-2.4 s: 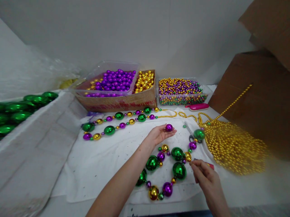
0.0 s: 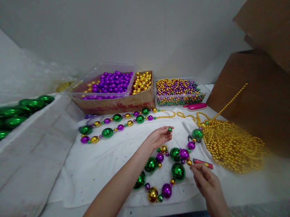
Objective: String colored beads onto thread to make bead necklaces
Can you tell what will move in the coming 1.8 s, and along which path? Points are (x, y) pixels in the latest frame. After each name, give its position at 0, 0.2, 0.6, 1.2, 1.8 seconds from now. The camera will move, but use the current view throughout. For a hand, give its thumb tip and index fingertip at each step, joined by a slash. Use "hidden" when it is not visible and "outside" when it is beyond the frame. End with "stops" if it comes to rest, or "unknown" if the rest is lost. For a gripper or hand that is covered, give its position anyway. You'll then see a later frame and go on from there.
purple, green and gold bead necklace: (171, 169) (172, 169) (172, 168) (171, 168) (156, 171)
large purple bead: (184, 155) (185, 154) (186, 154) (182, 140) (162, 144)
small green bead: (170, 130) (170, 130) (171, 130) (177, 133) hidden
long thin needle: (176, 140) (176, 141) (177, 141) (171, 132) (163, 120)
left hand: (169, 130)/(172, 128) (170, 130)/(172, 129) (171, 131)/(173, 129) (173, 122)/(176, 124) (155, 98)/(159, 99)
right hand: (192, 167)/(190, 170) (193, 167)/(191, 170) (193, 167)/(192, 169) (185, 150)/(185, 142) (167, 129)/(165, 131)

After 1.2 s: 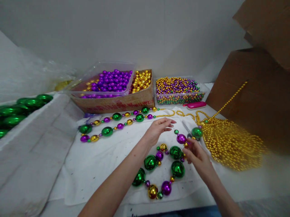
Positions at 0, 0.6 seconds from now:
purple, green and gold bead necklace: (170, 166) (155, 169)
large purple bead: (181, 139) (161, 142)
long thin needle: (170, 131) (162, 119)
left hand: (172, 121)/(175, 123) (155, 96)/(158, 98)
right hand: (184, 148)/(184, 141) (166, 127)/(164, 130)

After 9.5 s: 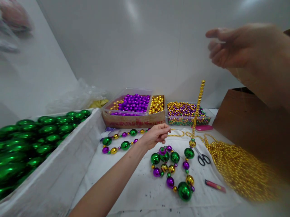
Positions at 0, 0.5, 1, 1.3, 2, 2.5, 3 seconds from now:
purple, green and gold bead necklace: (174, 168) (178, 166) (177, 172) (172, 167) (172, 156) (171, 160) (170, 163)
large purple bead: (162, 151) (168, 157) (173, 164) (168, 161) (174, 134) (160, 139) (161, 147)
small green bead: hidden hidden hidden hidden (173, 129) (161, 134) hidden
left hand: (171, 129)/(168, 132) (182, 130)/(179, 132) (190, 154)/(186, 154) (171, 144)/(168, 146) (180, 103)/(178, 105) (175, 122)/(173, 124) (169, 125)/(167, 128)
right hand: (218, 38)/(211, 35) (223, 30)/(218, 18) (261, 22)/(257, 14) (226, 42)/(224, 40) (193, 76)/(190, 77) (182, 120)/(182, 120) (177, 136)/(177, 135)

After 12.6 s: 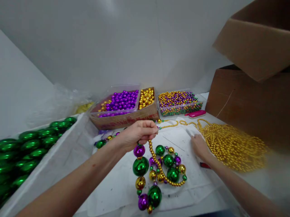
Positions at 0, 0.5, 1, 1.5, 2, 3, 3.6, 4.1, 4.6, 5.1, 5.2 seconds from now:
purple, green and gold bead necklace: (159, 170) (161, 163) (157, 165) (158, 167) (157, 163) (157, 167) (159, 173) (155, 177) (159, 178) (163, 178) (163, 178)
large purple bead: (139, 151) (138, 144) (132, 145) (132, 148) (131, 154) (149, 161) (153, 168) (152, 168) (159, 168) stops
black-handled scissors: (191, 136) (194, 139) (210, 161) (182, 154) (210, 138) (190, 141) stops
left hand: (160, 132)/(156, 133) (154, 125)/(150, 127) (147, 124)/(143, 126) (147, 127)/(144, 129) (142, 133)/(140, 136) (161, 142)/(159, 145) (167, 147)/(166, 151) (164, 146)/(163, 149) (169, 148)/(169, 152) (171, 151)/(171, 154) (172, 153)/(172, 155)
right hand: (193, 142)/(192, 141) (194, 143)/(196, 140) (215, 168)/(208, 162) (184, 157)/(179, 148) (210, 141)/(208, 139) (172, 145)/(173, 152) (176, 141)/(176, 143) (166, 150)/(166, 156) (169, 151)/(167, 156) (172, 146)/(172, 150) (171, 146)/(172, 150)

